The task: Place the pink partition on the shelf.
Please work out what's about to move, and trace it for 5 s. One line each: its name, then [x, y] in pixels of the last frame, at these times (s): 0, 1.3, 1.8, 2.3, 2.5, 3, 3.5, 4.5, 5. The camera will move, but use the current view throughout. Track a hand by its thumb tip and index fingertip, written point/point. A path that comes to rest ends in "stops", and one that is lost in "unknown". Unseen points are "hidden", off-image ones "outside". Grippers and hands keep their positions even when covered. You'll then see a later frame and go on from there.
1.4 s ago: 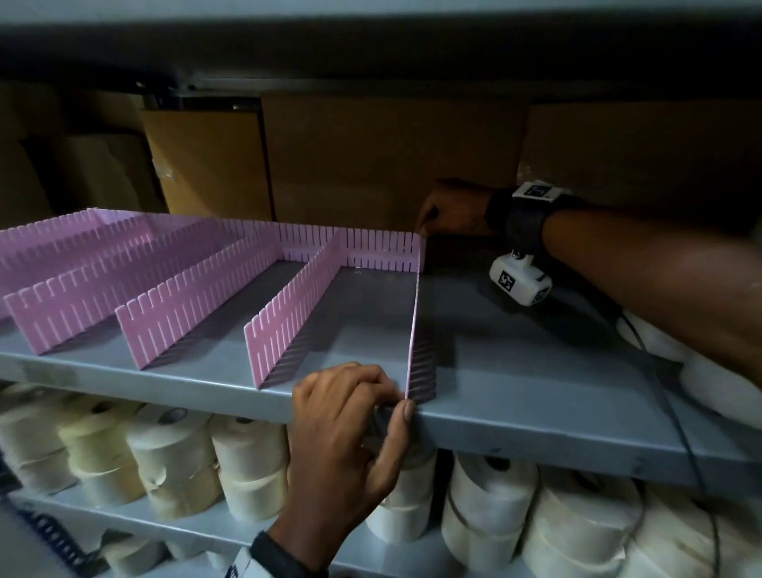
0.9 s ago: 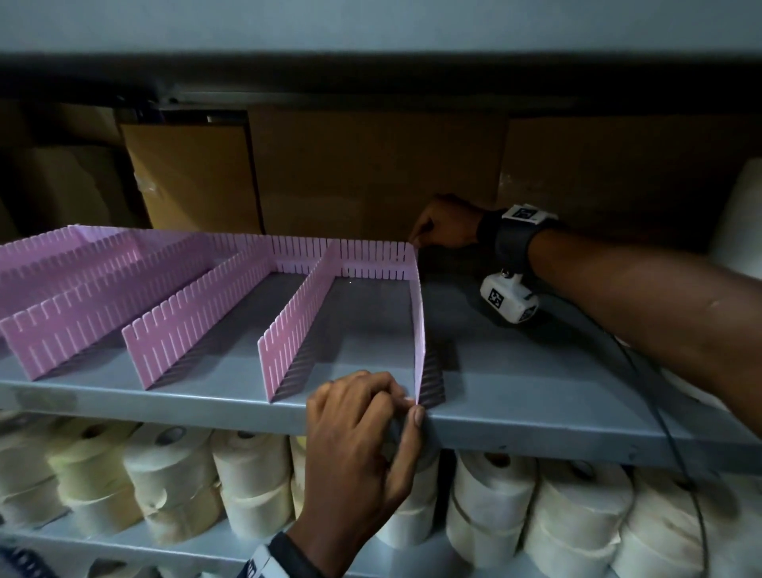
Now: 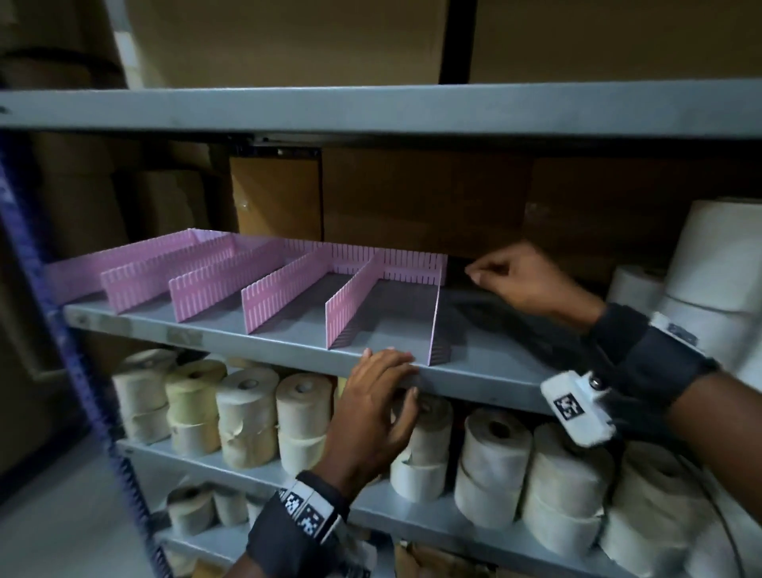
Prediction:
pink slotted partition: [260, 281] [260, 281] [260, 281] [242, 274] [236, 278] [210, 274] [183, 271] [179, 266] [171, 268]
left hand: [413, 392]/[417, 374] outside [33, 379]/[36, 348] [72, 355]/[63, 310] [78, 355]/[67, 309] [78, 356]/[65, 307] [85, 372]/[80, 324] [114, 312]/[112, 321] [84, 326]/[90, 322]
right hand: [472, 276]/[462, 271] [84, 425]/[94, 410] [110, 367]/[118, 326] [130, 353]/[126, 313] [134, 355]/[129, 314] [134, 358]/[128, 316] [125, 366]/[131, 329] [178, 321]/[184, 326] [131, 328]/[140, 328]

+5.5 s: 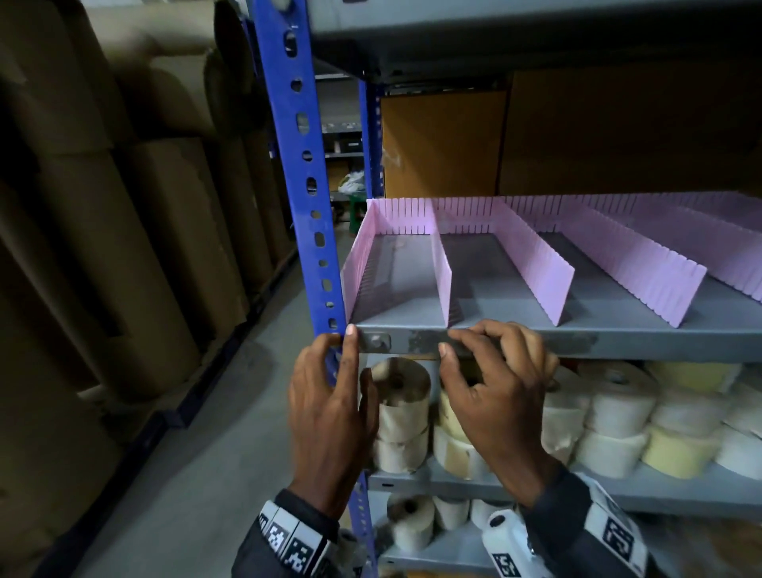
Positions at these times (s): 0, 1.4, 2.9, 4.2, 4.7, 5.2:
pink slotted partition: [571, 253] [585, 249] [564, 249] [552, 253] [548, 252] [532, 255]
left hand: [362, 386]/[348, 337] [566, 338]/[547, 333] [672, 346]/[648, 345] [730, 332]/[699, 335] outside outside
right hand: [447, 345]/[450, 335] [696, 330]/[691, 324] outside outside outside outside

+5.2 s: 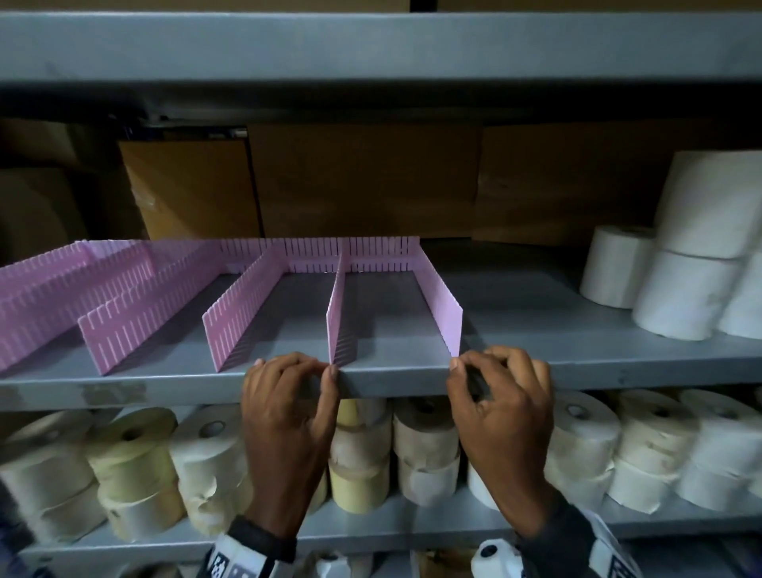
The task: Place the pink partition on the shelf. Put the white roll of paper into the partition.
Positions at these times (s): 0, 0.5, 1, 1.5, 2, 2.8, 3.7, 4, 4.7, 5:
pink slotted partition: [202, 298] [205, 295] [251, 289] stops
white paper roll: [711, 203] [711, 203] [711, 203] [711, 203] [717, 207] [459, 446] outside outside outside outside
left hand: [330, 372]/[326, 379] [327, 379]/[323, 381] [519, 460]/[514, 446] [714, 307]/[673, 275] outside/[698, 216] [503, 559]/[431, 445] outside outside outside outside
right hand: [461, 365]/[460, 362] [455, 388]/[461, 366] [657, 379]/[665, 350] outside outside/[744, 154] [542, 484]/[463, 392] outside outside outside outside

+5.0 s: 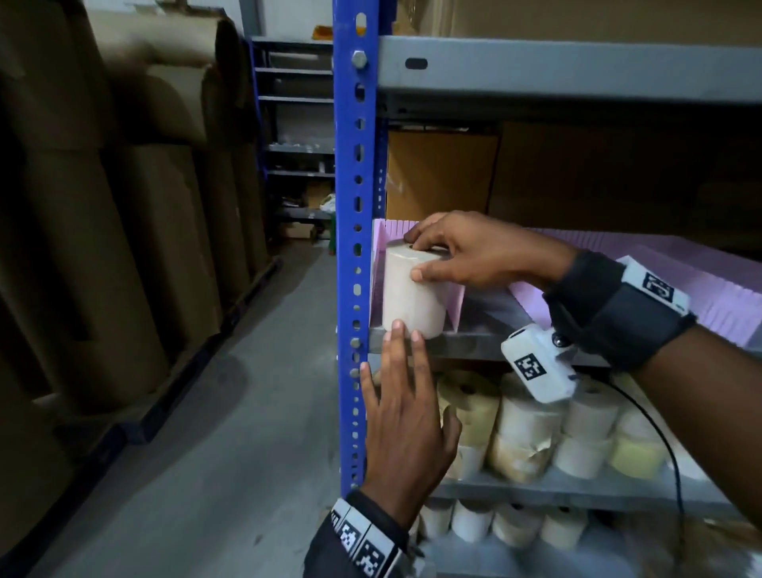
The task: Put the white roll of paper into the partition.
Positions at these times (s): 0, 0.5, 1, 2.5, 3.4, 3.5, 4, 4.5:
white paper roll: [414, 290] [406, 255] [404, 240] [404, 230] stops
left hand: [452, 415]/[414, 340] [440, 416]/[417, 346] [435, 419]/[415, 349] [447, 399]/[419, 344] outside outside outside outside
right hand: [413, 271]/[408, 259] [406, 242]/[415, 229] [405, 229]/[419, 218] [444, 212]/[446, 187] outside outside outside outside

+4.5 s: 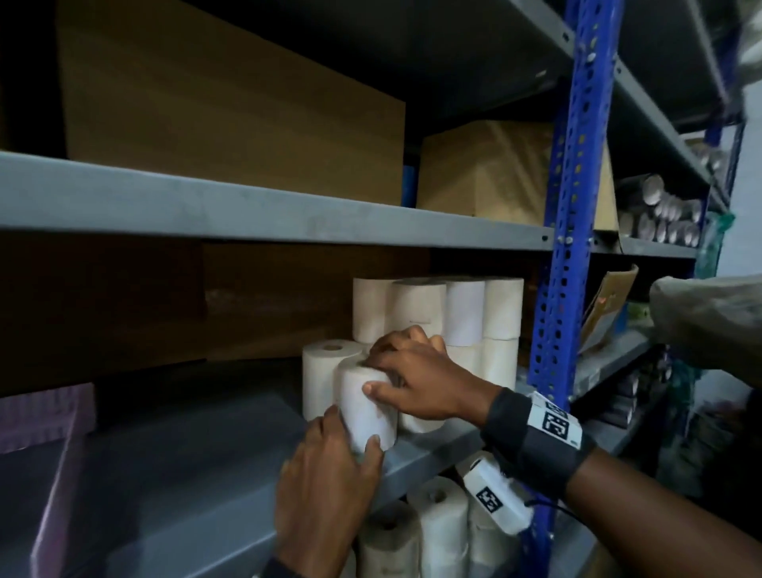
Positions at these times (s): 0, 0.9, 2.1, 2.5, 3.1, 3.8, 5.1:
white paper roll: [366, 403] outside hidden hidden hidden hidden hidden
left hand: [380, 426]/[346, 400] outside unknown
right hand: [366, 387]/[365, 365] outside unknown

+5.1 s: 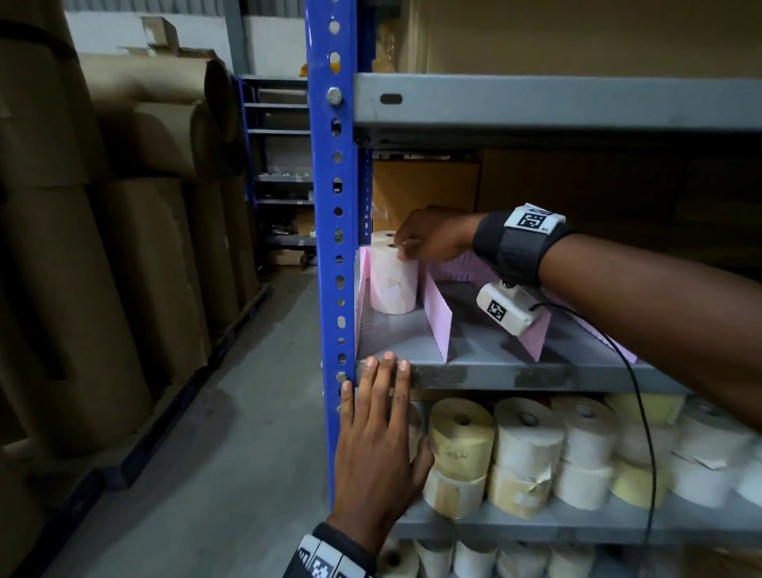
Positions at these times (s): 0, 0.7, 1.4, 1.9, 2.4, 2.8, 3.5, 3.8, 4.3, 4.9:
white paper roll: [394, 278] [386, 264] stops
left hand: [430, 439]/[402, 372] outside/[495, 497] outside outside outside outside outside outside outside outside
right hand: [398, 250]/[399, 243] [636, 520]/[605, 466] unknown

